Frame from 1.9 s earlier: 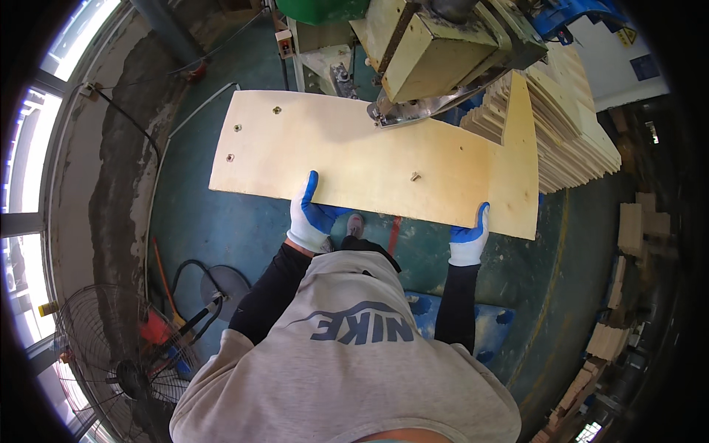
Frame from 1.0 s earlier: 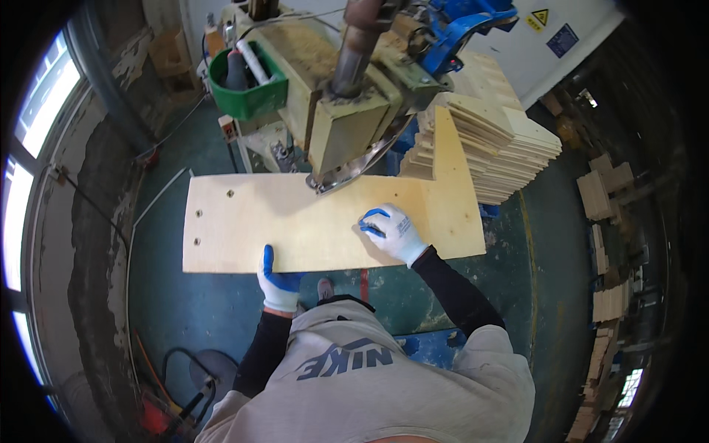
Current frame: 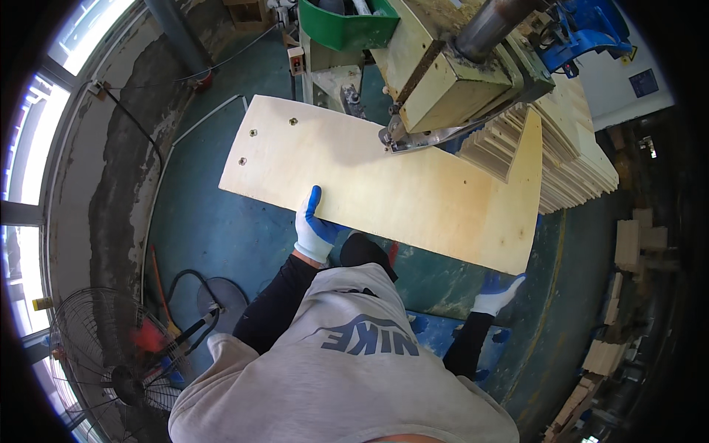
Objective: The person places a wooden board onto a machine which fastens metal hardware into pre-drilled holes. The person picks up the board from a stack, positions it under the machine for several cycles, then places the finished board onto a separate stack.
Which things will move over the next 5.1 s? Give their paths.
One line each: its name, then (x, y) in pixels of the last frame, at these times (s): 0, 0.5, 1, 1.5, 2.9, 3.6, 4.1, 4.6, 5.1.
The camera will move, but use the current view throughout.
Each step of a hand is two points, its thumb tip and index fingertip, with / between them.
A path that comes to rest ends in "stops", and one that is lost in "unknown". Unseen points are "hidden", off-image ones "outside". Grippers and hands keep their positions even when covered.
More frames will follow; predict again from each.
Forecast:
L-shaped plywood board with orange band: (410, 194) (410, 198) (384, 208) (370, 202) (368, 178) (300, 217) (281, 213) (282, 207) (279, 201)
left hand: (314, 188)/(330, 181) (316, 188)/(335, 181) (258, 217)/(271, 205) (228, 206)/(240, 196) (239, 177)/(261, 165) (244, 240)/(234, 222) (229, 231)/(220, 216) (230, 226)/(222, 211) (235, 215)/(221, 203)
right hand: (525, 270)/(520, 268) (500, 244)/(492, 229) (513, 259)/(507, 245) (492, 243)/(487, 229) (496, 190)/(484, 184) (413, 212)/(409, 202) (399, 198)/(392, 191) stops

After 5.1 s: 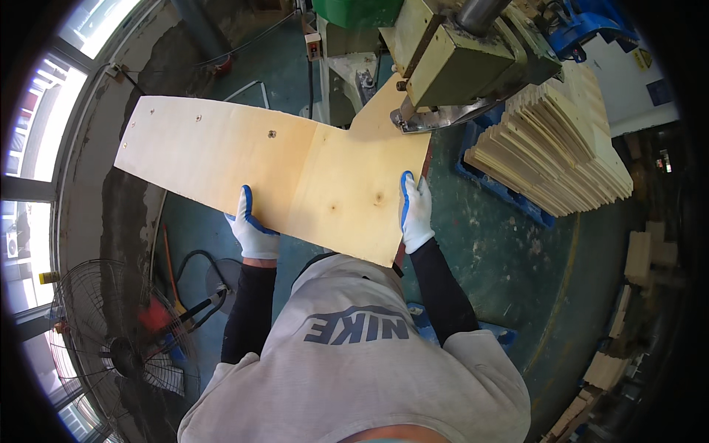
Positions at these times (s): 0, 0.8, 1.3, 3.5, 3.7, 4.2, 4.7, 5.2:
L-shaped plywood board with orange band: (290, 179) (221, 234) (230, 228) (606, 199) (628, 175) (620, 145) (603, 134) (611, 144)
left hand: (247, 190)/(234, 179) (162, 234)/(168, 223) (175, 226)/(179, 217) (572, 180)/(568, 170) (601, 164)/(597, 156) (536, 161)/(533, 160) (516, 212)/(513, 213) (528, 229)/(524, 229)
right hand: (407, 180)/(402, 173) (359, 174)/(352, 169) (365, 178)/(360, 172) (608, 240)/(618, 238) (604, 199)/(612, 194) (616, 151)/(620, 150) (599, 142)/(604, 134) (603, 165)/(605, 161)

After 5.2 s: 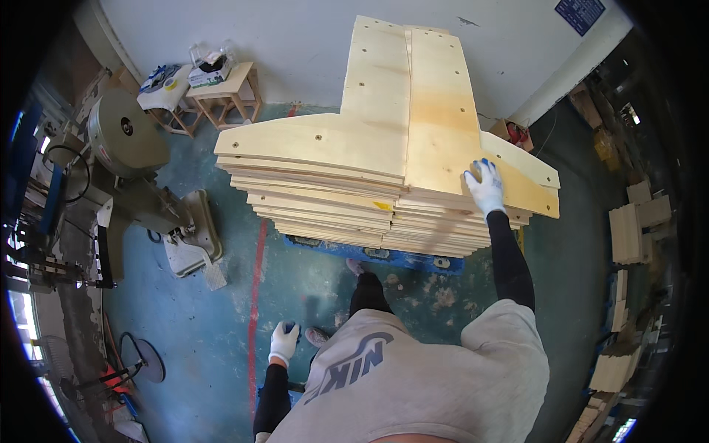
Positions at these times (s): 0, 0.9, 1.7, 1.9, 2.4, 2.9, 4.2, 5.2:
L-shaped plywood board with orange band: (443, 133) (436, 123) (438, 80) stops
pale L-shaped plywood board: hidden hidden outside outside outside outside (180, 413) (149, 389)
left hand: (298, 325)/(295, 325) (431, 179)/(431, 160) (338, 376)/(340, 377) (309, 408)/(312, 407) outside outside (203, 430)/(195, 431) (135, 405)/(146, 401)
right hand: (465, 175)/(475, 163) (472, 118)/(475, 114) (289, 254)/(284, 254) (267, 304)/(267, 302) (203, 364)/(205, 361) (210, 390)/(212, 387) (180, 378)/(178, 384) (217, 365)/(213, 351)

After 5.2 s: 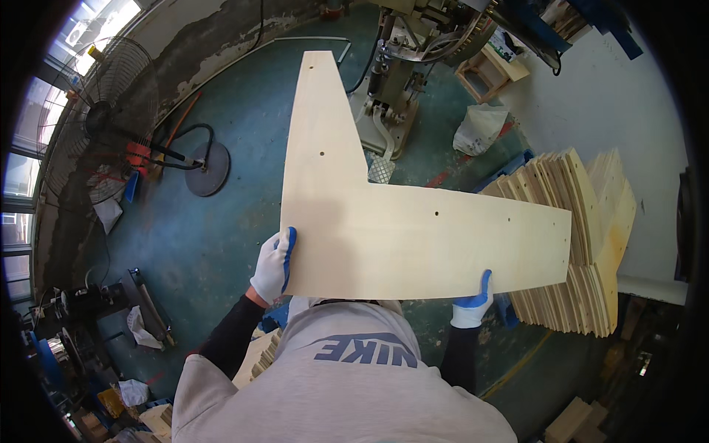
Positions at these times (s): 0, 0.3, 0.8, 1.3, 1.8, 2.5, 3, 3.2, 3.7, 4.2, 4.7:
pale L-shaped plywood board: (388, 238) (402, 240) (419, 224) (423, 220) (426, 203) (417, 124) (424, 112) (422, 119) (351, 86) (344, 56) (341, 60)
left hand: (289, 230)/(306, 236) (311, 214)/(325, 221) (337, 191)/(327, 161) (337, 190)/(328, 160) (339, 167)/(330, 141) (346, 93)/(341, 76) (343, 93)/(337, 76) (344, 90)/(337, 74) (264, 77)/(260, 66) (276, 48)/(276, 38) (279, 55)/(280, 43)
right hand: (489, 272)/(480, 257) (497, 290)/(490, 275) (505, 279)/(498, 266) (508, 281)/(501, 268) (512, 263)/(504, 248) (503, 203)/(496, 194) unknown

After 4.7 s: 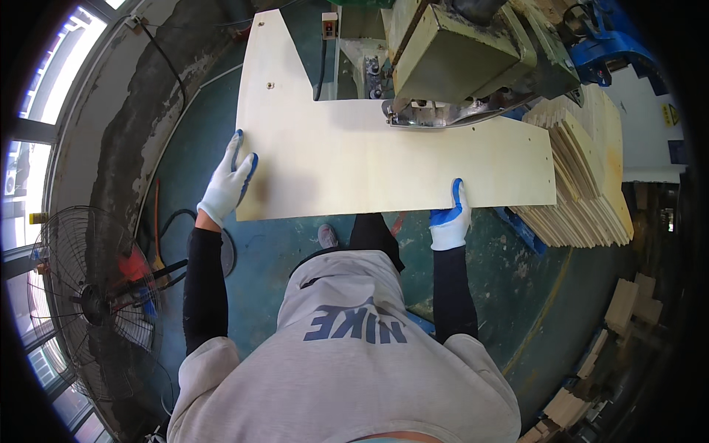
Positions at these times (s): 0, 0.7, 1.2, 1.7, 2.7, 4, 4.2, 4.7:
pale L-shaped plywood board: (354, 161) (356, 154) (354, 154) (339, 179) (353, 185) (341, 174) (345, 181) (314, 194)
left hand: (250, 157)/(238, 134) (241, 138)/(230, 114) (247, 134)/(237, 112) (223, 152)/(214, 126) (363, 112)/(360, 109) unknown
right hand: (462, 182)/(453, 171) (505, 208)/(494, 193) (510, 206)/(498, 187) (494, 228)/(482, 205) (499, 223)/(488, 202) (488, 219)/(486, 207) (493, 214)/(483, 195) (479, 225)/(464, 204)

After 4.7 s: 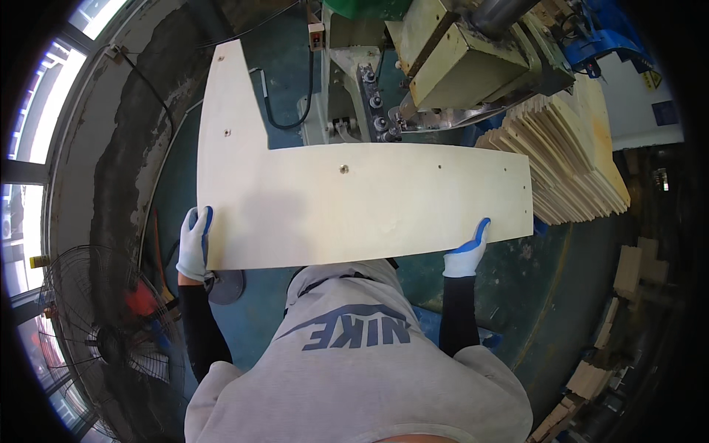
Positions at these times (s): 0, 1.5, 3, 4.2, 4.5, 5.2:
pale L-shaped plywood board: (332, 207) (304, 177) (244, 173) (220, 182) (217, 179) (215, 177)
left hand: (207, 208)/(210, 211) (177, 181)/(180, 186) (131, 176)/(136, 182) (115, 200)/(122, 212) (114, 198)/(121, 209) (109, 193)/(117, 202)
right hand: (488, 219)/(472, 200) (462, 190)/(447, 177) (448, 198)/(446, 192) (399, 177)/(396, 168) (397, 178)/(394, 169) (384, 185)/(383, 178)

